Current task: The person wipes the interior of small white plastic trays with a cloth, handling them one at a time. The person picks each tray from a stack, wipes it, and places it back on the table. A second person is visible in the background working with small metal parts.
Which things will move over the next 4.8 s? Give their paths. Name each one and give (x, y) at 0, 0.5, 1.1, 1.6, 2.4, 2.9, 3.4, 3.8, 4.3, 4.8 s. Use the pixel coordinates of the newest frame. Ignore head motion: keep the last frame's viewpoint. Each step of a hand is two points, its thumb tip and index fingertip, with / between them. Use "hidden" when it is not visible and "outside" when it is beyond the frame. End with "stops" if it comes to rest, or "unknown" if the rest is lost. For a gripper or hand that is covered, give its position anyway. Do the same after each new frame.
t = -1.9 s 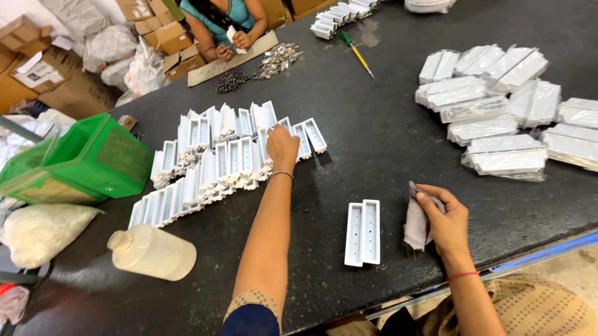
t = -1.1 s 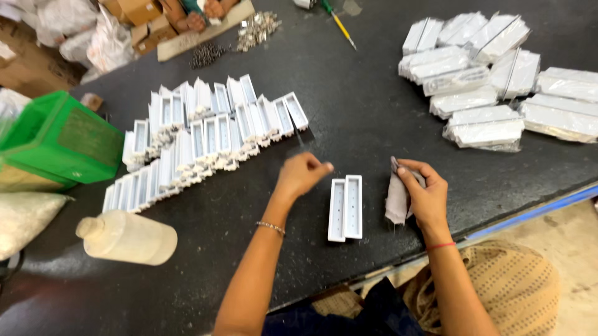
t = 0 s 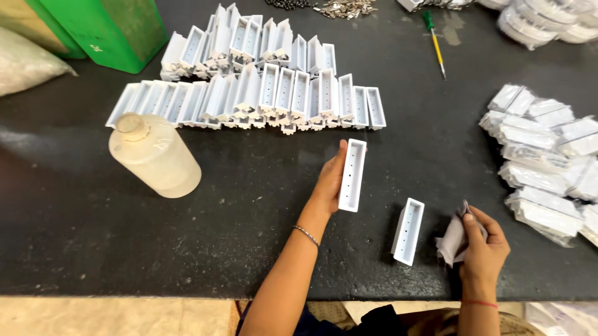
white plastic tray: (352, 175) (357, 180) (359, 185) (352, 183) (343, 175) (332, 172) (339, 175) (354, 196) (357, 198) (357, 186)
grey wiping cloth: (454, 238) (371, 195) (366, 222) (358, 242) (361, 249) (349, 239) (357, 239) (368, 203) (372, 210) (362, 261)
left hand: (341, 143)/(365, 153) (351, 145)/(370, 154) (351, 151)/(368, 161) (345, 148)/(362, 163) (321, 143)/(341, 153) (303, 146)/(326, 149) (320, 143)/(339, 153) (361, 152)/(365, 169) (366, 157)/(366, 175) (351, 149)/(361, 164)
right hand: (468, 214)/(469, 206) (373, 162)/(371, 152) (374, 185)/(364, 176) (364, 208)/(353, 197) (365, 217)/(365, 205) (351, 209)/(353, 200) (359, 204)/(360, 194) (371, 172)/(368, 160) (374, 177)/(369, 168) (357, 235)/(346, 225)

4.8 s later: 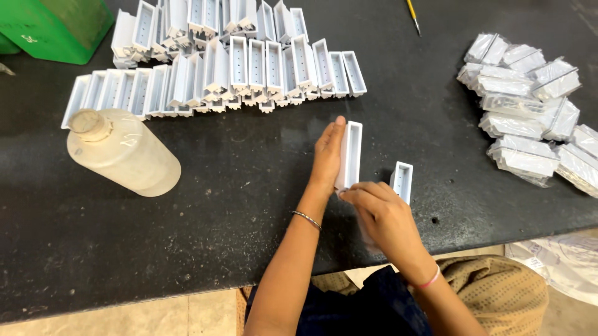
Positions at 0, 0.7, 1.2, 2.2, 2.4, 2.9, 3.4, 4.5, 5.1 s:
white plastic tray: (350, 156) (348, 159) (353, 162) (351, 162) (348, 162) (336, 157) (339, 163) (334, 171) (334, 167)
grey wiping cloth: (365, 229) (365, 168) (368, 171) (374, 165) (372, 186) (403, 233) (451, 203) (443, 208) (439, 209)
left hand: (338, 119)/(350, 134) (335, 122)/(350, 133) (339, 123)/(349, 133) (332, 123)/(355, 132) (330, 122)/(349, 134) (323, 120)/(348, 132) (331, 125)/(350, 138) (314, 122)/(324, 126) (358, 185)/(325, 157)
right hand: (357, 205)/(345, 197) (372, 134)/(372, 123) (368, 133)/(369, 122) (368, 131)/(364, 124) (368, 153)/(358, 145) (398, 203)/(391, 196) (465, 182)/(466, 176) (456, 184)/(458, 177) (453, 184)/(455, 177)

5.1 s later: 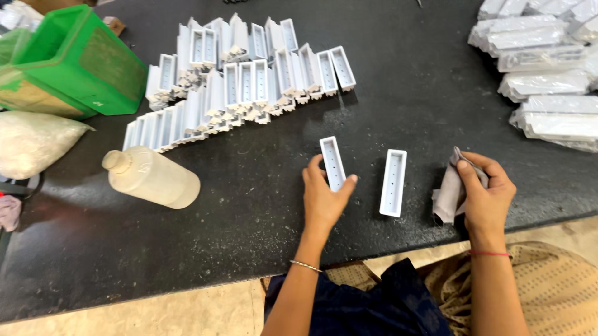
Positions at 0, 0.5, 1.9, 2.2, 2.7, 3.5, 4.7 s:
white plastic tray: (333, 163) (300, 115) (283, 57) (307, 63) stops
white plastic tray: (393, 183) (393, 183) (393, 183) (393, 183) (392, 183) (314, 131) (296, 133)
grey wiping cloth: (449, 192) (449, 189) (447, 186) (444, 188) (447, 190) (402, 160) (310, 160)
left hand: (352, 178)/(318, 156) (313, 129)/(292, 118) (310, 69)/(295, 64) (325, 70)/(306, 55) (404, 185)/(377, 176) (310, 115)/(328, 118) (291, 114)/(303, 108)
right hand: (462, 163)/(464, 155) (460, 161)/(462, 153) (457, 159)/(458, 151) (456, 160)/(457, 152) (457, 162)/(459, 154) (408, 130)/(410, 124) (313, 134)/(304, 126)

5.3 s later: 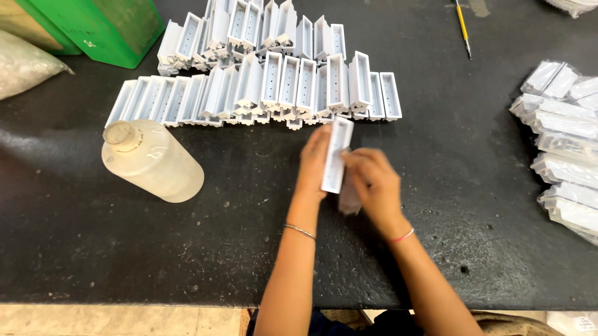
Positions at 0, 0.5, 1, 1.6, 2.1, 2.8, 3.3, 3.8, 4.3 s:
white plastic tray: (336, 155) (318, 145) (357, 168) (353, 161) (358, 162) (364, 165) (356, 158) stops
grey wiping cloth: (349, 191) (354, 187) (374, 176) (357, 213) (358, 230) (372, 242) (365, 240) (354, 238) (356, 239)
left hand: (325, 130)/(335, 126) (307, 120)/(320, 118) (359, 140)/(367, 136) (350, 136)/(357, 132) (354, 137)/(362, 133) (358, 139)/(367, 135) (345, 130)/(360, 129) (343, 130)/(359, 133) (346, 131)/(362, 134)
right hand: (353, 170)/(345, 157) (358, 162)/(353, 152) (385, 145)/(388, 132) (358, 181)/(349, 167) (358, 192)/(348, 180) (364, 217)/(350, 206) (372, 206)/(371, 193) (354, 199)/(350, 190) (355, 201)/(351, 194)

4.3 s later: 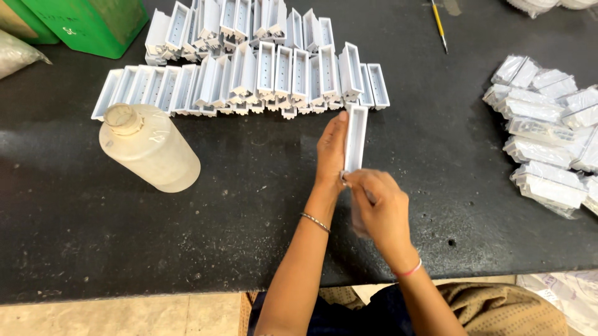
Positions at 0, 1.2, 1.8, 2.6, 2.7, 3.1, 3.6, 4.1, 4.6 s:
white plastic tray: (355, 141) (350, 141) (339, 140) (336, 140) (337, 141) (339, 141) (366, 147) (368, 159) (370, 165)
grey wiping cloth: (359, 215) (361, 222) (353, 221) (389, 207) (393, 206) (381, 207) (380, 161) (381, 171) (389, 176)
left hand: (342, 116)/(356, 119) (334, 116)/(349, 122) (314, 119)/(331, 123) (314, 117)/(335, 114) (317, 117)/(338, 112) (320, 115)/(342, 118) (360, 126)/(371, 124) (365, 129)/(370, 132) (369, 131)/(372, 133)
right hand: (356, 180)/(352, 173) (354, 190)/(349, 180) (354, 186)/(351, 176) (396, 176)/(397, 169) (397, 177)/(398, 169) (386, 176)/(386, 169) (392, 125)/(396, 114) (386, 135)/(388, 128) (389, 138)/(391, 131)

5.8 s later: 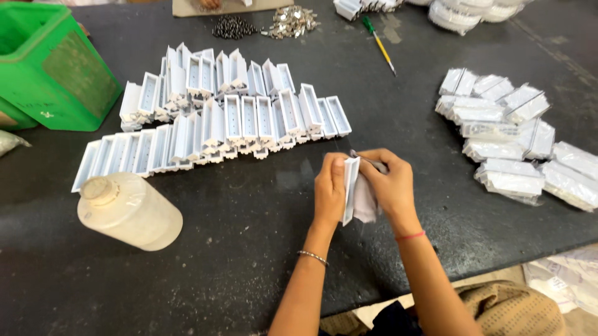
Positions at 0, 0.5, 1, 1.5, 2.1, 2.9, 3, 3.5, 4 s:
white plastic tray: (350, 189) (341, 186) (340, 174) (343, 174) (334, 183) (318, 178) (315, 178) (352, 129) (327, 106)
grey wiping cloth: (365, 196) (359, 191) (349, 197) (359, 195) (381, 204) (355, 252) (351, 249) (368, 191) (344, 156)
left hand: (335, 158)/(343, 160) (324, 155)/(338, 160) (332, 155)/(338, 159) (339, 157)/(336, 160) (314, 153)/(333, 154) (293, 158)/(309, 154) (292, 159)/(308, 154) (294, 157)/(300, 153) (289, 152)/(304, 152)
right hand: (361, 160)/(362, 154) (362, 158)/(361, 151) (349, 163)/(348, 153) (350, 161)/(350, 155) (373, 175)/(368, 172) (338, 223)/(337, 202) (333, 219)/(330, 200) (362, 160)/(361, 152) (335, 128)/(335, 121)

